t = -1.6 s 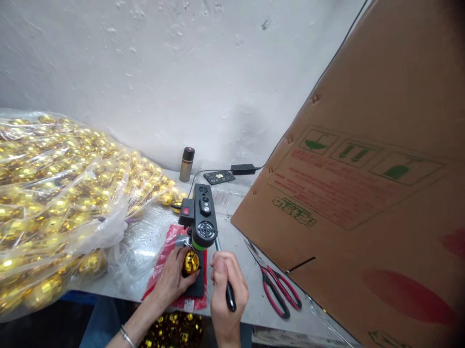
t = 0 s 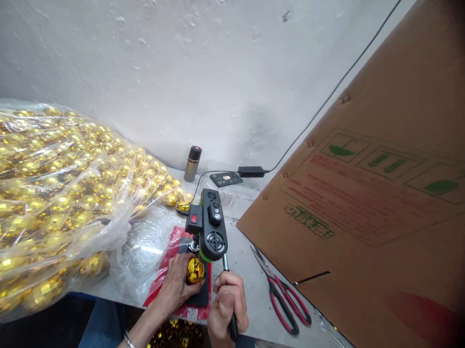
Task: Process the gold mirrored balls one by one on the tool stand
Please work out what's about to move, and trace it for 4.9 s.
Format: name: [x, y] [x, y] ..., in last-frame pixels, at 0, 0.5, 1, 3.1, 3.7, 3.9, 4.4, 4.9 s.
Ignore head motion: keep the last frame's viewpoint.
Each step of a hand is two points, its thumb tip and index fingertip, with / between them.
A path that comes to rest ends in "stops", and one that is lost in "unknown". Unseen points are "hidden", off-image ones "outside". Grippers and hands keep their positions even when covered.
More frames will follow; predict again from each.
gold mirrored ball: [183, 206] [183, 206] [183, 206] [179, 265] [195, 269] stops
black-handled drill press lever: [230, 300] [230, 301] [218, 296] [237, 296] [235, 299] [235, 300] [230, 299] [230, 299]
left hand: [196, 279]/[196, 260] [197, 280]/[197, 261] [198, 280]/[197, 262] [182, 259]/[173, 251] [199, 273]/[196, 255] [199, 274]/[196, 257] stops
right hand: [226, 290]/[211, 297] [227, 290]/[211, 298] [214, 294]/[202, 298] [232, 274]/[217, 290] [230, 276]/[216, 290] [231, 279]/[216, 291] [225, 286]/[209, 295] [226, 288]/[211, 298]

